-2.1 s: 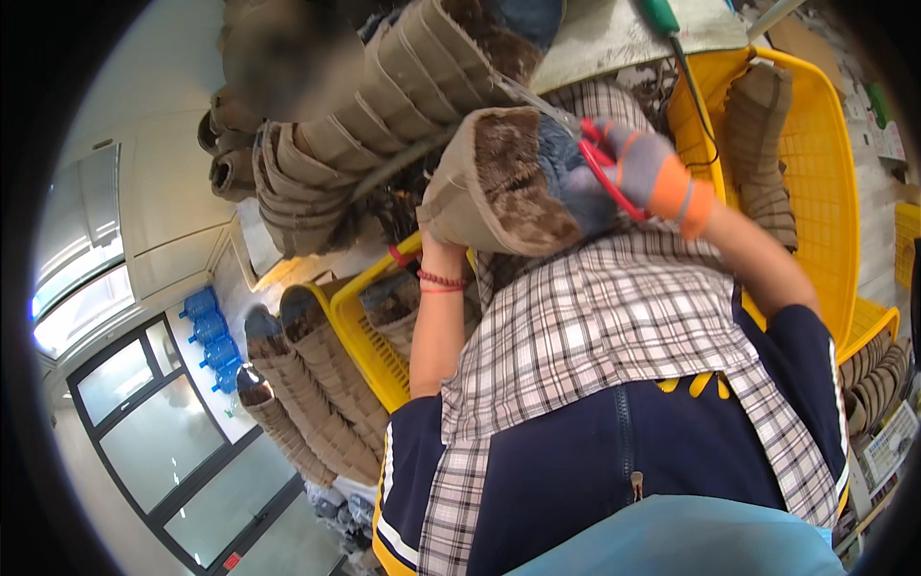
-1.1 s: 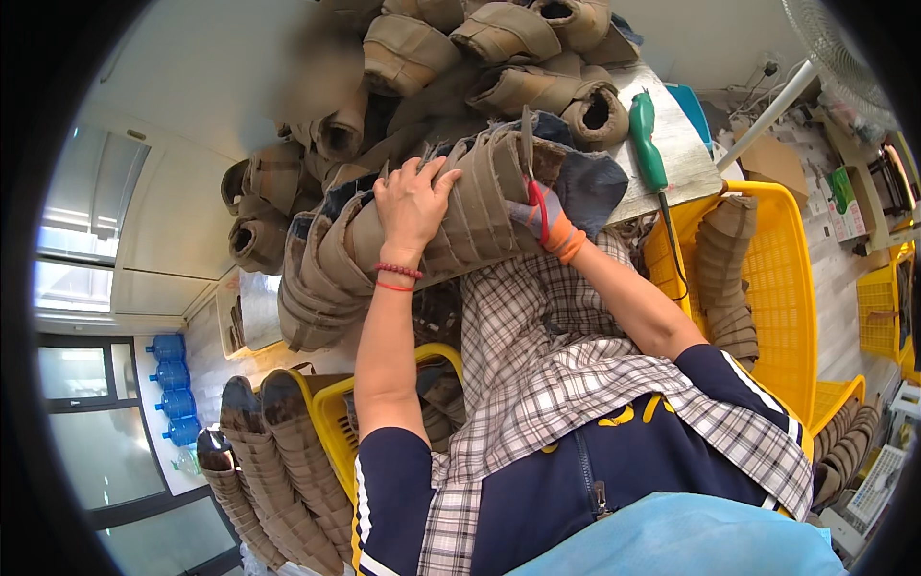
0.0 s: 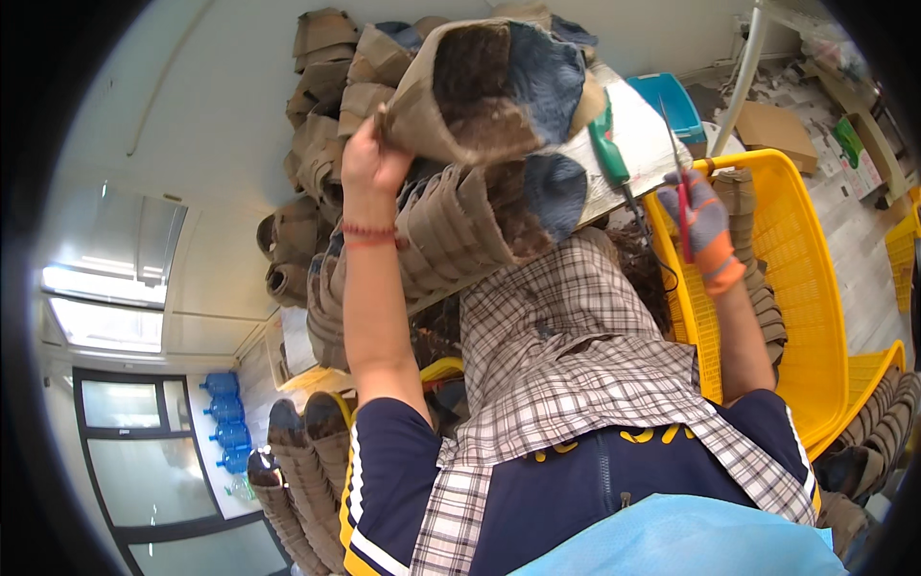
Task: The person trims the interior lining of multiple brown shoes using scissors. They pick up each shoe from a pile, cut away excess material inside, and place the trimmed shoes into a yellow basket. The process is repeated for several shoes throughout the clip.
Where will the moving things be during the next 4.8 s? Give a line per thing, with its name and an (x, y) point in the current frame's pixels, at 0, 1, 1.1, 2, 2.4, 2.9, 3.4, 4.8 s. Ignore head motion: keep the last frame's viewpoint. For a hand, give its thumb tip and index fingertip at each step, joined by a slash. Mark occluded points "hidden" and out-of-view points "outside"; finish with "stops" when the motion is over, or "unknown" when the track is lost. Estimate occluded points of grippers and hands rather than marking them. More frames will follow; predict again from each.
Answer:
red-handled scissors: (681, 187) (537, 335) (531, 334) (527, 336) (569, 288) (580, 196) (544, 178) (536, 322)
brown fur-lined shoe: (489, 89) (510, 342) (508, 341) (513, 346) (523, 330) (580, 216) (538, 195) hidden
brown fur-lined shoe: (317, 156) (317, 156) (317, 156) (317, 156) (317, 156) (317, 156) (317, 156) (481, 355)
left hand: (385, 106)/(411, 91) (441, 363)/(457, 348) (442, 364)/(458, 348) (444, 363)/(459, 348) (451, 347)/(468, 329) (440, 197)/(426, 185) (446, 193)/(440, 187) (448, 376)/(446, 365)
right hand: (660, 191)/(670, 179) (565, 336)/(566, 317) (557, 338)/(559, 321) (553, 329)/(557, 313) (549, 325)/(563, 309) (553, 224)/(569, 199) (518, 196)/(518, 183) (561, 321)/(549, 298)

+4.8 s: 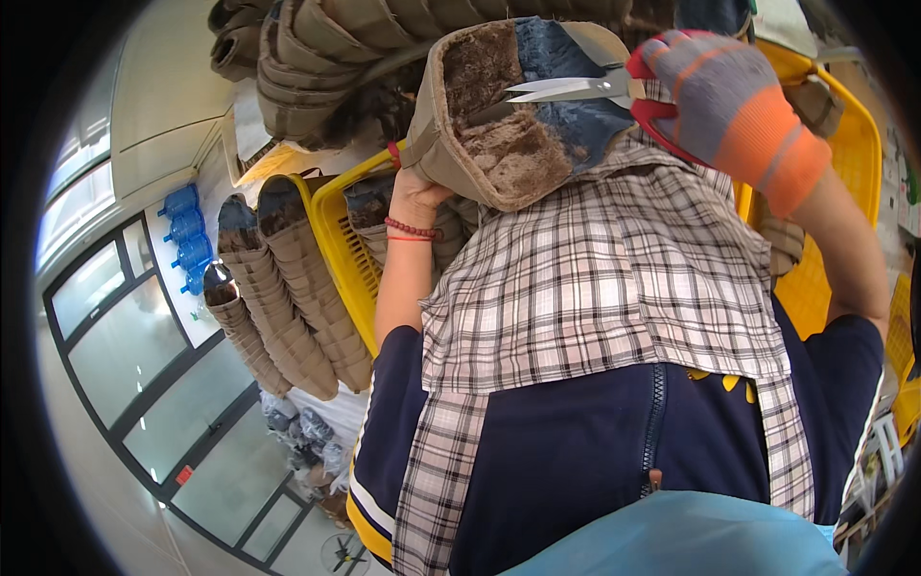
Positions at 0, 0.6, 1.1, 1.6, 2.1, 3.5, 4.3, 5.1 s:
red-handled scissors: (616, 88) (511, 127) (510, 113) (552, 84) (528, 87) outside hidden hidden
long nested stack of brown shoes: (360, 43) (360, 43) (360, 43) (360, 43) (360, 43) (360, 43) (360, 43) outside
brown fur-lined shoe: (511, 112) (500, 132) (497, 134) (505, 152) (510, 145) outside (725, 16) hidden
left hand: (443, 142)/(441, 128) (441, 138)/(451, 129) (442, 143)/(448, 134) (424, 133)/(440, 122) (442, 109)/(472, 97) outside outside (251, 110)/(258, 94)
right hand: (653, 100)/(650, 64) (562, 125)/(563, 120) (577, 119)/(581, 105) (587, 74)/(592, 68) (559, 76)/(564, 69) outside (787, 9)/(804, 24) unknown

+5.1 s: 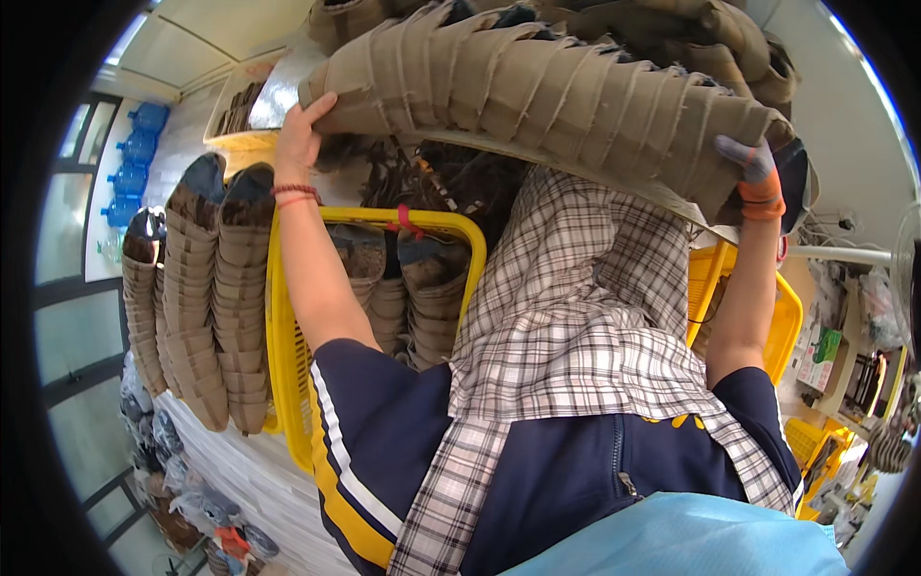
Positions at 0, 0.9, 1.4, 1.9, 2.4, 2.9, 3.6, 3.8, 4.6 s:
red-handled scissors: hidden hidden (775, 220) (775, 220) (775, 220) (775, 220) (771, 207) (772, 210) (769, 273)
long nested stack of brown shoes: (540, 101) (435, 234) (403, 356) (417, 323) (427, 311) (431, 305) hidden hidden hidden
brown fur-lined shoe: (763, 161) (704, 91) (434, 196) hidden hidden hidden hidden hidden hidden
brown fur-lined shoe: (709, 116) (709, 116) (709, 116) (709, 116) (709, 116) (709, 116) (709, 116) (740, 127) (665, 182)
left hand: (326, 95)/(335, 84) (269, 352)/(267, 320) (382, 519)/(381, 501) (355, 408)/(349, 402) (456, 311)/(451, 285) (456, 279)/(453, 278) (681, 89)/(673, 78) (699, 87)/(699, 77) (577, 165)/(585, 164)
right hand: (718, 140)/(712, 117) (687, 131)/(661, 102) (412, 284)/(396, 279) (438, 310)/(442, 295) (622, 250)/(617, 237) (633, 263)/(631, 251) (772, 225)/(781, 225) (774, 224)/(780, 219) (759, 274)/(773, 258)

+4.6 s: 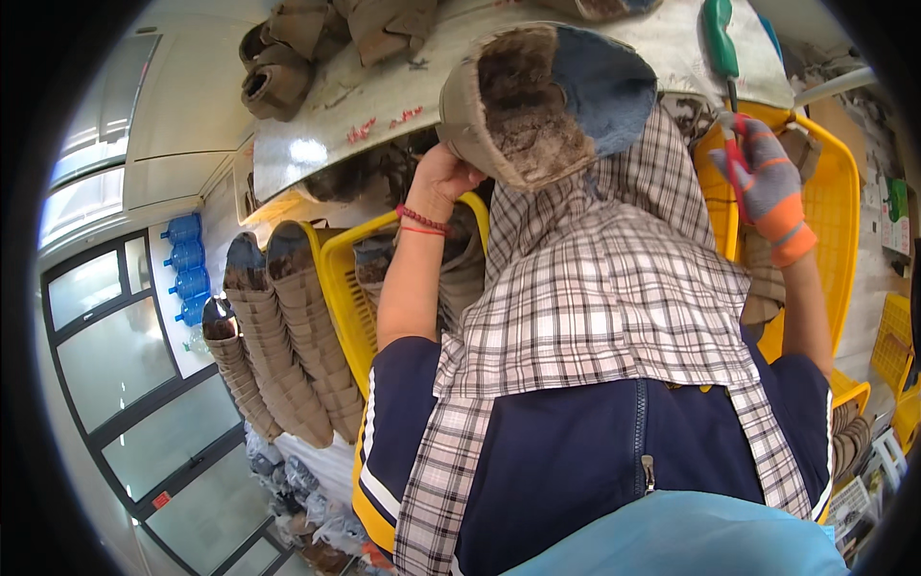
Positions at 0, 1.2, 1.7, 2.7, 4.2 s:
red-handled scissors: (734, 144) (570, 149) (579, 132) (607, 136) (639, 23)
brown fur-lined shoe: (544, 104) (531, 175) (541, 167) (542, 178) outside
left hand: (467, 133)/(477, 126) (481, 196)/(483, 184) (470, 150)/(486, 139) (466, 175)/(478, 163) (482, 181)/(490, 164)
right hand: (719, 149)/(735, 123) (603, 174)/(603, 148) (601, 141)/(608, 116) (627, 142)/(632, 119) (621, 28)/(637, 19)

